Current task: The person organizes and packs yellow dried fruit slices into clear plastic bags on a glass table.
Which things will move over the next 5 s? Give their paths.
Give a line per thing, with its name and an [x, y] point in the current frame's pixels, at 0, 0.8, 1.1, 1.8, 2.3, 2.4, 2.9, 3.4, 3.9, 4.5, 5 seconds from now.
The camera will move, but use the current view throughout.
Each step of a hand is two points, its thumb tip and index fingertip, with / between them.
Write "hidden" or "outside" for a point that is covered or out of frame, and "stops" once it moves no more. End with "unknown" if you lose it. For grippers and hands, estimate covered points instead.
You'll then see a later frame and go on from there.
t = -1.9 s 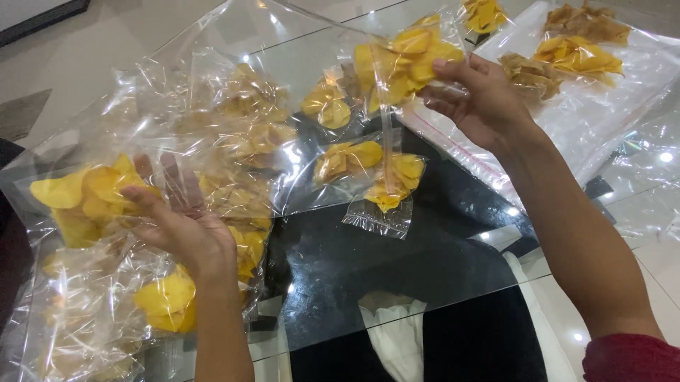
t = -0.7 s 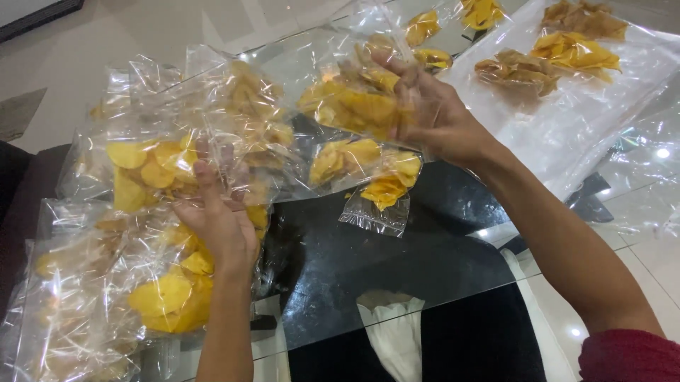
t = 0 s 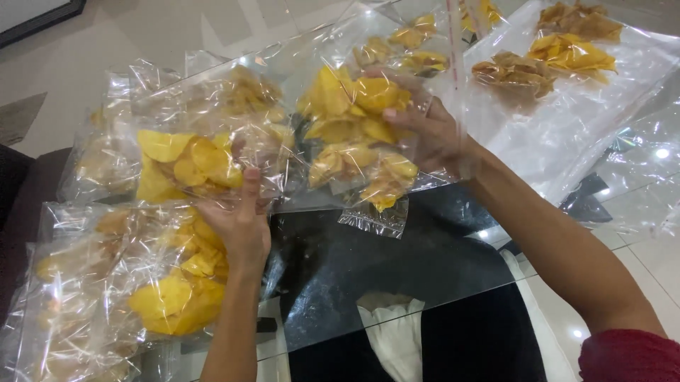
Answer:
large clear plastic bag: [303, 122] [334, 152] [351, 151] [411, 171] [406, 172] [401, 173] [410, 178] [415, 178] [444, 163] [438, 189] [426, 180]
small packet of yellow fruit slices: [193, 164] [206, 160] [222, 158] [302, 165] [293, 168] [287, 166] [301, 169] [302, 166] [349, 204] [341, 228] [330, 225]
small packet of yellow fruit slices: [356, 104] [358, 167] [349, 112] [343, 105] [335, 117] [340, 110] [341, 116] [342, 109] [352, 136] [329, 175] [322, 173]
left hand: [253, 175]/[198, 166] [240, 172]/[196, 154] [265, 180]/[227, 158] [331, 188]/[304, 156] [326, 184]/[301, 165] [321, 184]/[294, 165] [337, 189]/[314, 171] [350, 205]/[329, 184] [293, 176]/[299, 161] [305, 186]/[303, 167] [286, 171]/[287, 161]
right hand: [372, 108]/[371, 65] [373, 164]/[351, 101] [379, 129]/[392, 78] [367, 111]/[366, 95] [356, 126]/[357, 123] [362, 120]/[375, 116] [336, 164]/[333, 127] [344, 170]/[349, 127] [376, 169]/[364, 133] [355, 165]/[350, 146] [363, 168]/[350, 141]

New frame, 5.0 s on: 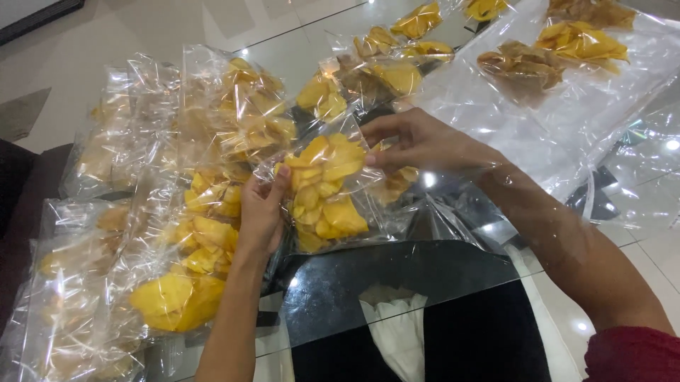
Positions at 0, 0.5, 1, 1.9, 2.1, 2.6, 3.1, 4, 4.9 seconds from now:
large clear plastic bag: [430, 175] [440, 171] [435, 176] [439, 177] [444, 176] [444, 177] [437, 183] [441, 189] [442, 189]
small packet of yellow fruit slices: [324, 168] [323, 147] [318, 155] [325, 143] [325, 142] [324, 143] [321, 150] [326, 156] [325, 164]
left hand: [287, 167]/[289, 156] [306, 175]/[295, 160] [313, 181]/[297, 155] [285, 168]/[291, 149] [316, 192]/[292, 152] [316, 196]/[292, 153] [317, 196]/[284, 150] [318, 198]/[288, 155] [315, 182]/[302, 153]
right hand: [366, 163]/[352, 135] [376, 154]/[359, 128] [360, 164]/[347, 133] [363, 168]/[349, 134] [364, 188]/[348, 137] [367, 176]/[345, 131] [357, 205]/[340, 150] [356, 150]/[344, 142] [364, 164]/[353, 149]

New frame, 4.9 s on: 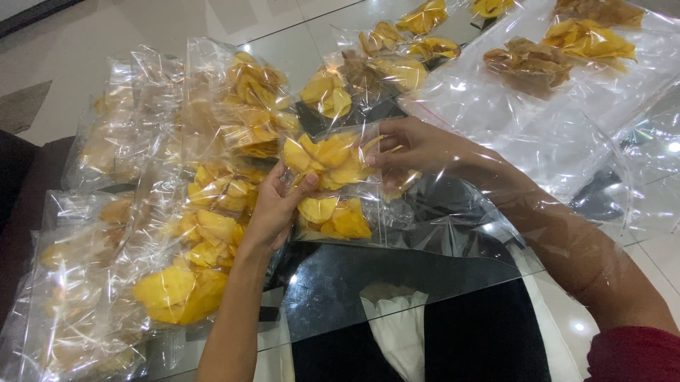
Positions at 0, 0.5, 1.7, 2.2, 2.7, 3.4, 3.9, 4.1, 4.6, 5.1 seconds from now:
large clear plastic bag: [446, 186] [447, 185] [405, 102] [391, 99] [395, 103] [457, 161] [452, 188] [454, 194] [437, 197] [436, 196]
small packet of yellow fruit slices: [335, 218] [334, 218] [289, 180] [294, 179] [301, 180] [329, 215] [339, 241] [335, 243] [343, 267] [344, 261]
small packet of yellow fruit slices: [329, 159] [329, 160] [239, 125] [246, 125] [257, 130] [320, 159] [343, 188] [339, 194] [338, 216] [336, 211]
small packet of yellow fruit slices: hidden hidden [350, 149] [445, 97] [603, 11] [421, 129] [364, 136] [352, 148] [320, 160] [313, 151]
left hand: [319, 177]/[306, 149] [320, 175]/[305, 148] [225, 153]/[224, 136] [239, 150]/[228, 137] [249, 154]/[231, 134] [301, 172]/[295, 146] [307, 178]/[309, 175] [301, 168]/[296, 159] [311, 174]/[299, 158] [300, 166]/[287, 149]
right hand: [368, 160]/[357, 145] [367, 161]/[358, 148] [376, 139]/[381, 106] unknown

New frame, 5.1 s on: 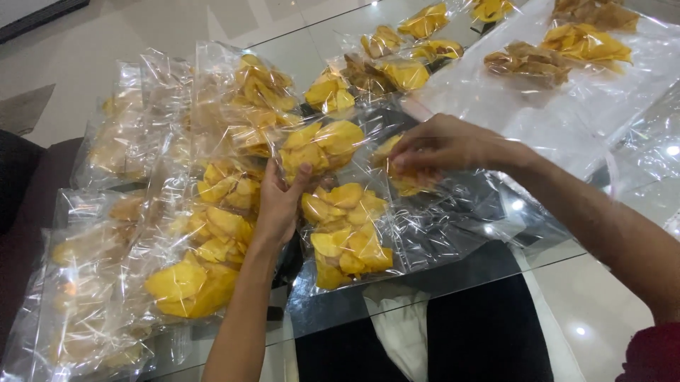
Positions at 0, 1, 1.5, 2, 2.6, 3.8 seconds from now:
small packet of yellow fruit slices: [351, 255] [353, 251] [350, 253] [346, 244] [339, 246] [337, 254]
small packet of yellow fruit slices: [343, 206] [345, 202] [348, 201] [335, 182] [336, 186] [337, 190]
left hand: [308, 162]/[294, 146] [308, 166]/[295, 150] [308, 163]/[294, 149] [278, 157]/[289, 144] [308, 162]/[290, 148] [310, 167]/[293, 155]
right hand: [396, 165]/[390, 157] [373, 169]/[370, 156] [378, 176]/[378, 174] [372, 155]/[369, 152] [389, 186]/[380, 184] [374, 190]/[374, 202]

